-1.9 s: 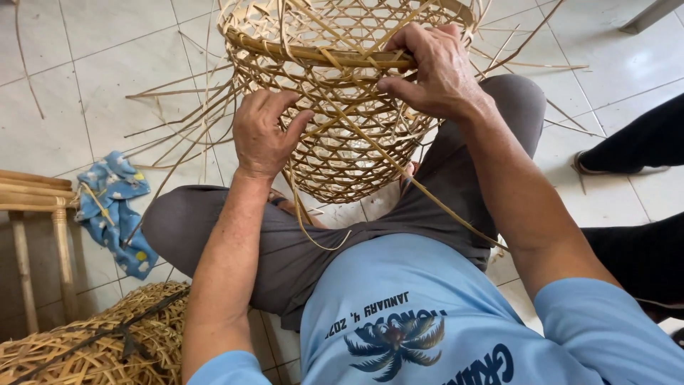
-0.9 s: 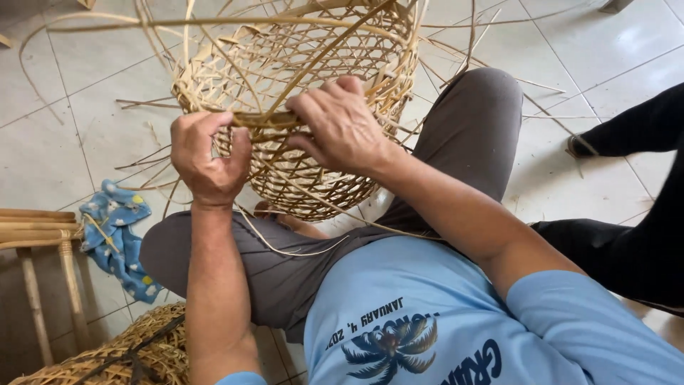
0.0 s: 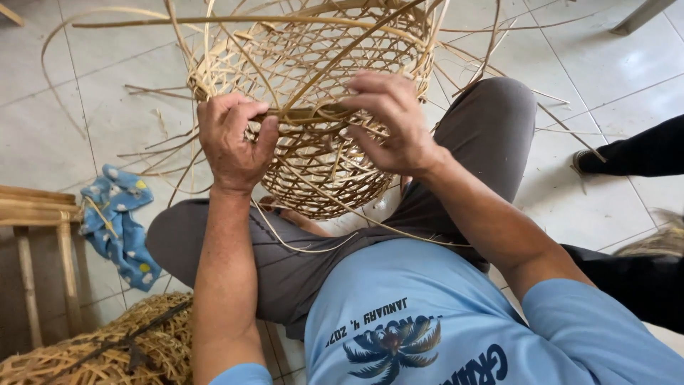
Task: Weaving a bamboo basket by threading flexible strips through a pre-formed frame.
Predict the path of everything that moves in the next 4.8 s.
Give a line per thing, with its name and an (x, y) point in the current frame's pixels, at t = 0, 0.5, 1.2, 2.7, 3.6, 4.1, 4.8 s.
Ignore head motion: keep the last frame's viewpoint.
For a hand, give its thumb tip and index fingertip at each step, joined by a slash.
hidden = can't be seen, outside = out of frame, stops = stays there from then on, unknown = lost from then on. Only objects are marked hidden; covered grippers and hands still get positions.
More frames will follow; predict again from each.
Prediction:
open-weave bamboo basket with loose strip ends: (315, 105) (323, 113) (335, 114) (345, 101) (331, 113) (320, 110) (329, 109)
left hand: (276, 118)/(268, 108) (214, 102)/(218, 100) (314, 135)/(293, 101) (378, 180)/(377, 146) (406, 212)/(410, 199) (406, 212)/(410, 204) (398, 200)/(402, 190)
right hand: (341, 130)/(338, 102) (390, 124)/(395, 90) (403, 127)/(409, 96) (405, 148)/(419, 118) (399, 161)/(412, 134) (388, 156)/(403, 132) (398, 125)/(417, 112)

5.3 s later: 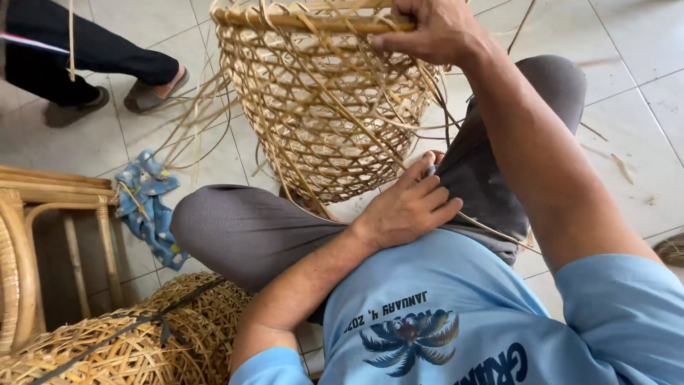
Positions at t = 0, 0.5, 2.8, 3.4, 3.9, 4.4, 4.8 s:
open-weave bamboo basket with loose strip ends: (326, 86) (325, 88) hidden (346, 37) (327, 51) (318, 65) (309, 70)
left hand: (444, 205)/(454, 196) (429, 212)/(433, 209) (221, 10)/(197, 11) (349, 202)/(356, 146) (342, 145)/(326, 92) (334, 158)/(322, 101) (335, 103)/(294, 62)
right hand: (375, 48)/(402, 42) (387, 42)/(385, 4) unknown

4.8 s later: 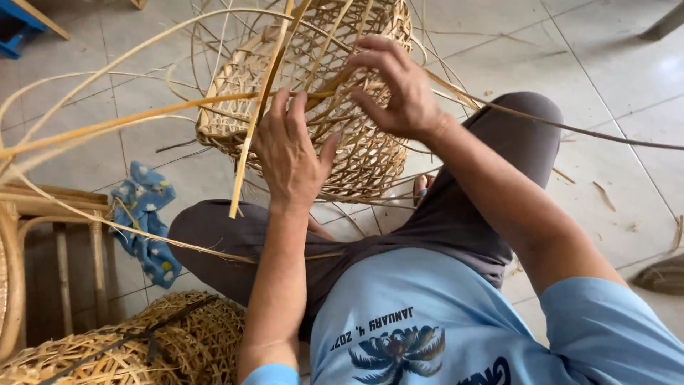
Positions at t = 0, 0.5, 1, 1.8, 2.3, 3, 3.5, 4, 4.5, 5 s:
open-weave bamboo basket with loose strip ends: (315, 102) (320, 110) (331, 115) (316, 122) (319, 126) (327, 124) (328, 127) (330, 123) stops
left hand: (339, 131)/(301, 95) (351, 136)/(301, 83) (340, 138)/(302, 64) (327, 143)/(298, 72) (279, 132)/(268, 107) (219, 76)/(212, 84) outside outside (42, 52)/(73, 37) (207, 29)/(229, 41)
right hand: (346, 96)/(349, 58) (355, 125)/(370, 65) (354, 110)/(387, 76) (354, 81)/(386, 69) (294, 98)/(302, 97) (297, 115)/(301, 111) (282, 101)/(293, 107) (295, 104)/(289, 116) (303, 104)/(264, 87) (296, 107)/(258, 79)

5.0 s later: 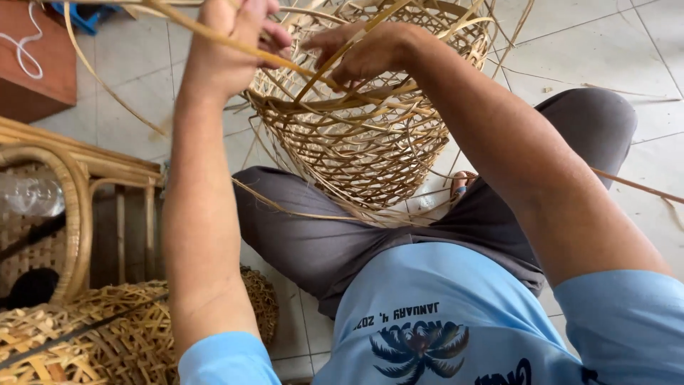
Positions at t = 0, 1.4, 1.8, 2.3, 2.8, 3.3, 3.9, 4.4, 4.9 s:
open-weave bamboo basket with loose strip ends: (366, 102) (361, 109) (358, 109) (363, 104) (361, 95) (384, 75) (375, 84) (368, 85) (361, 90)
left hand: outside/(280, 9) (324, 141)/(305, 118) (321, 136)/(306, 128) (319, 141)/(315, 134) (317, 162)/(315, 163) (229, 258)/(225, 277) (123, 182)/(34, 172) (299, 194)/(288, 158) (294, 121)/(283, 107)
right hand: (338, 85)/(302, 53) (310, 60)/(308, 65) (312, 70)/(311, 63) (312, 87)/(311, 86) (345, 111)/(329, 78) (378, 17)/outside (359, 41)/(358, 25) (335, 72)/(333, 61) (316, 103)/(344, 90)

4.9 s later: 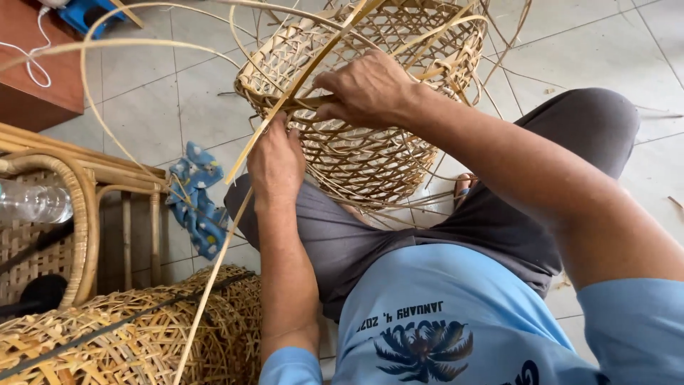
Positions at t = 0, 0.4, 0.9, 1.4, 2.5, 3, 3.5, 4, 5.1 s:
open-weave bamboo basket with loose strip ends: (358, 102) (362, 105) (364, 107) (367, 99) (373, 96) (367, 100) (363, 104) (363, 105) (355, 100)
left hand: (293, 133)/(283, 119) (285, 132)/(282, 130) (302, 120)/(296, 127) (337, 119)/(334, 124) (339, 111)/(332, 93) (329, 104)/(345, 72) (322, 106)/(340, 73) (317, 111)/(321, 85) (360, 144)/(348, 135)
right hand: (314, 115)/(342, 101) (315, 103)/(336, 103) (320, 100)/(342, 102) (321, 80)/(347, 89) (339, 98)/(359, 94) (400, 38)/(382, 33) (410, 163)/(402, 160) (394, 156)/(382, 155) (321, 89)/(337, 92)

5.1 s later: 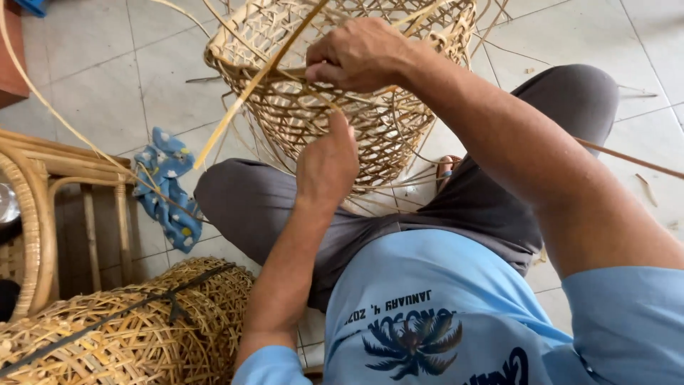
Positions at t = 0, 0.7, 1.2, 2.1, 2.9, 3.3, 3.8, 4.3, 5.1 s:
open-weave bamboo basket with loose strip ends: (342, 83) (359, 80) (361, 78) (367, 75) (356, 75) (360, 80) (361, 78) (351, 76) (351, 77)
left hand: (349, 131)/(336, 122) (328, 59)/(343, 22) (331, 81)/outside (348, 71)/outside (334, 70)/(337, 34) (331, 77)/(341, 40) (341, 54)/(342, 52) (361, 117)/(361, 97) (414, 129)/(391, 128)
right hand: (307, 72)/(323, 76) (327, 87)/(349, 64) (353, 96)/(362, 60) (390, 135)/(395, 103) (519, 190)/(505, 180) (392, 30)/(364, 7) (332, 29)/(338, 55) (318, 68)/(332, 78) (330, 103)/(351, 73)

